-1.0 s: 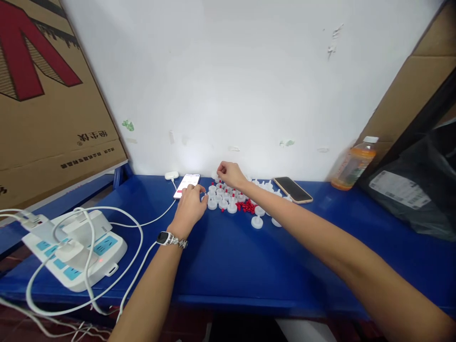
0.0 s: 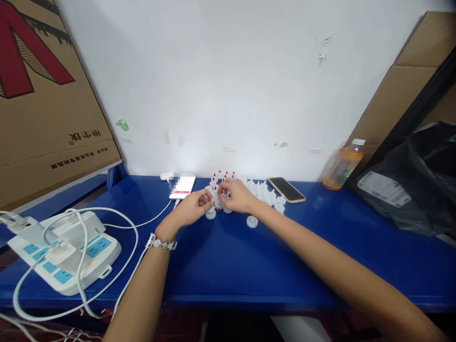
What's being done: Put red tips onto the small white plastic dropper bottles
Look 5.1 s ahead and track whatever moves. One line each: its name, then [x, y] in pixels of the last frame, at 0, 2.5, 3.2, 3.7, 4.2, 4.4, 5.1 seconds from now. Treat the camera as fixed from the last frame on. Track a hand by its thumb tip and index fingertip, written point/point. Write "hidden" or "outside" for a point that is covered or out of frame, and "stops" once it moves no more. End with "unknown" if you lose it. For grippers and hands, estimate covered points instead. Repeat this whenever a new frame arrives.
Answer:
white plastic dropper cap: [212, 199] [228, 195] [226, 192] [232, 195] [227, 188] [236, 174] [208, 183]
white plastic dropper cap: hidden hidden hidden hidden [221, 210] [221, 210] [209, 215]
left hand: [216, 203]/[214, 203] [231, 189]/[234, 194] [229, 187]/[235, 190] [230, 185]/[235, 190] [225, 184]/[231, 183] [218, 189]/[215, 189] [215, 214]/[214, 214]
right hand: [221, 195]/[219, 195] [237, 194]/[242, 199] [235, 192]/[237, 193] [239, 193]/[236, 201] [236, 184]/[234, 197] [237, 170]/[235, 178] [207, 179]/[207, 181]

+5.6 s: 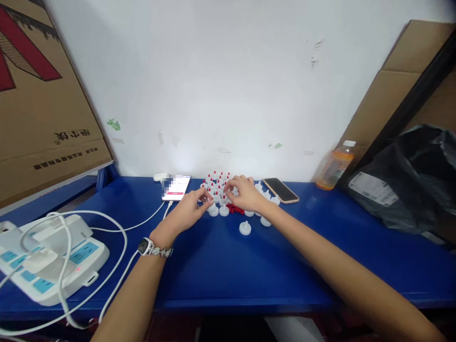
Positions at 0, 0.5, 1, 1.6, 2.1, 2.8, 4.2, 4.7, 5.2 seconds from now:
white plastic dropper cap: [207, 197] [228, 200] [226, 201] [228, 197] [223, 194] [204, 204] hidden hidden hidden
white plastic dropper cap: hidden hidden hidden hidden hidden hidden [222, 198] [231, 195] [229, 195]
small red tip: hidden hidden [240, 195] [233, 195] [226, 192] hidden hidden hidden hidden
left hand: [215, 201]/[214, 203] [231, 200]/[232, 202] [232, 203]/[227, 199] [228, 195]/[228, 201] [221, 187]/[225, 196] [206, 208]/[204, 208] [229, 201]/[225, 200] [230, 196]/[232, 197] [230, 195]/[232, 200]
right hand: [226, 192]/[225, 194] [232, 209]/[235, 210] [240, 192]/[244, 194] [235, 195]/[236, 197] [229, 193]/[233, 196] [212, 205]/[213, 202] [234, 205]/[238, 208] [238, 188]/[242, 195] [236, 188]/[241, 197]

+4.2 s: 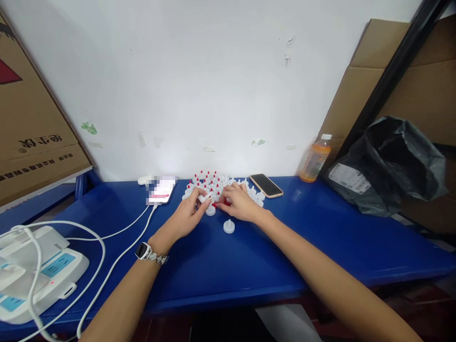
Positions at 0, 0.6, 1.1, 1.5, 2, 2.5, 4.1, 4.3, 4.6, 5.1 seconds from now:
white plastic dropper cap: [204, 199] [212, 195] [209, 195] [203, 195] [186, 197] hidden hidden hidden hidden hidden
white plastic dropper cap: hidden hidden hidden hidden hidden [185, 198] [209, 195] [208, 195] [207, 196] [204, 194]
left hand: [211, 200]/[207, 200] [210, 196]/[214, 197] [210, 195]/[214, 199] [201, 188]/[210, 194] [183, 190]/[185, 195] [184, 193]/[185, 197] [206, 193]/[209, 194] [205, 193]/[209, 195] [206, 193]/[209, 196] [200, 189]/[206, 194]
right hand: [217, 204]/[222, 206] [216, 187]/[223, 194] [214, 187]/[222, 196] [202, 186]/[213, 194] [199, 204]/[199, 205] [192, 200]/[193, 196] [214, 191]/[217, 193] [214, 191]/[217, 195] [214, 193]/[217, 196] [206, 192]/[213, 197]

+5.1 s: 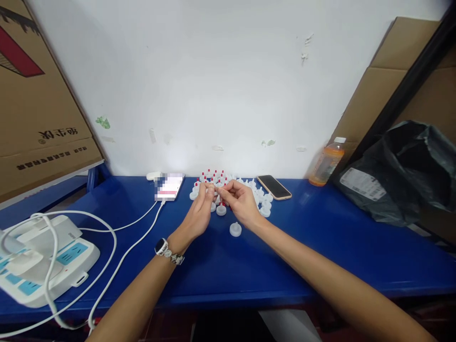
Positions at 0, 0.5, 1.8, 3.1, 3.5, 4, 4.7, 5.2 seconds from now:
white plastic dropper cap: hidden hidden [227, 201] [216, 199] [199, 193] hidden hidden hidden
white plastic dropper cap: hidden hidden hidden hidden hidden [192, 196] [205, 190] [224, 200]
left hand: [211, 187]/[216, 192] [207, 187]/[211, 196] [228, 200]/[227, 199] [211, 188]/[219, 197] [205, 190]/[203, 193] [189, 195]/[189, 196] [210, 195]/[208, 186] [227, 204]/[228, 198]
right hand: [217, 189]/[224, 195] [216, 202]/[214, 204] [237, 197]/[237, 199] [221, 196]/[228, 204] [229, 202]/[229, 203] [205, 198]/[203, 200] [208, 185]/[210, 188] [237, 209]/[237, 209]

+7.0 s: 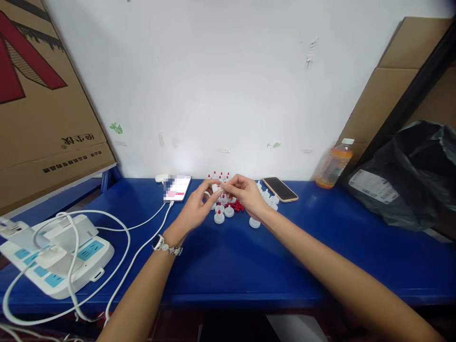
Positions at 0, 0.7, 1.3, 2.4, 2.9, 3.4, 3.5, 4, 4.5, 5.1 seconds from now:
white plastic dropper cap: [217, 189] [204, 209] hidden hidden hidden hidden hidden hidden hidden hidden
white plastic dropper cap: hidden hidden [230, 198] [230, 195] [230, 195] [227, 196] [228, 195] [223, 211] hidden hidden
small red tip: [221, 185] [204, 203] hidden hidden hidden hidden hidden hidden hidden hidden
left hand: [221, 192]/[222, 185] [208, 199]/[205, 199] [234, 203]/[234, 197] [229, 197]/[232, 188] [228, 195]/[231, 188] [228, 193]/[232, 189] [227, 193]/[230, 186] [235, 213]/[232, 213] [244, 214]/[243, 210] [231, 199]/[235, 202]
right hand: [222, 186]/[229, 189] [233, 209]/[229, 210] [240, 192]/[242, 198] [238, 192]/[238, 195] [238, 191]/[238, 194] [232, 192]/[238, 197] [234, 191]/[241, 196] [249, 210]/[248, 209] [256, 211]/[258, 213] [247, 211]/[246, 209]

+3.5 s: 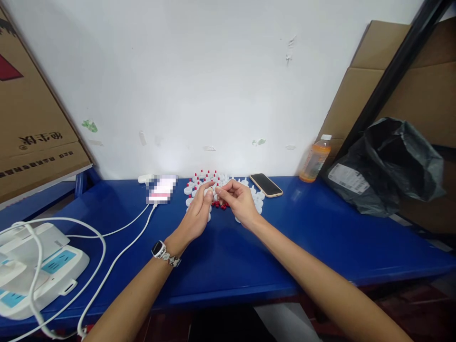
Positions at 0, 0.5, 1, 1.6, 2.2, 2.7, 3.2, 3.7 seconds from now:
white plastic dropper cap: [211, 193] [208, 210] hidden hidden hidden hidden hidden hidden
left hand: [209, 191]/[214, 184] [219, 211]/[217, 211] [228, 211]/[227, 207] [214, 197]/[219, 200] [214, 197]/[216, 199] [215, 198]/[216, 201] [216, 197]/[218, 200] [218, 194]/[220, 197]
right hand: [216, 189]/[223, 193] [234, 207]/[233, 206] [239, 208]/[241, 209] [232, 208]/[231, 206] [225, 209]/[228, 205] [228, 209]/[232, 208] [225, 193]/[226, 193] [224, 190]/[227, 193]

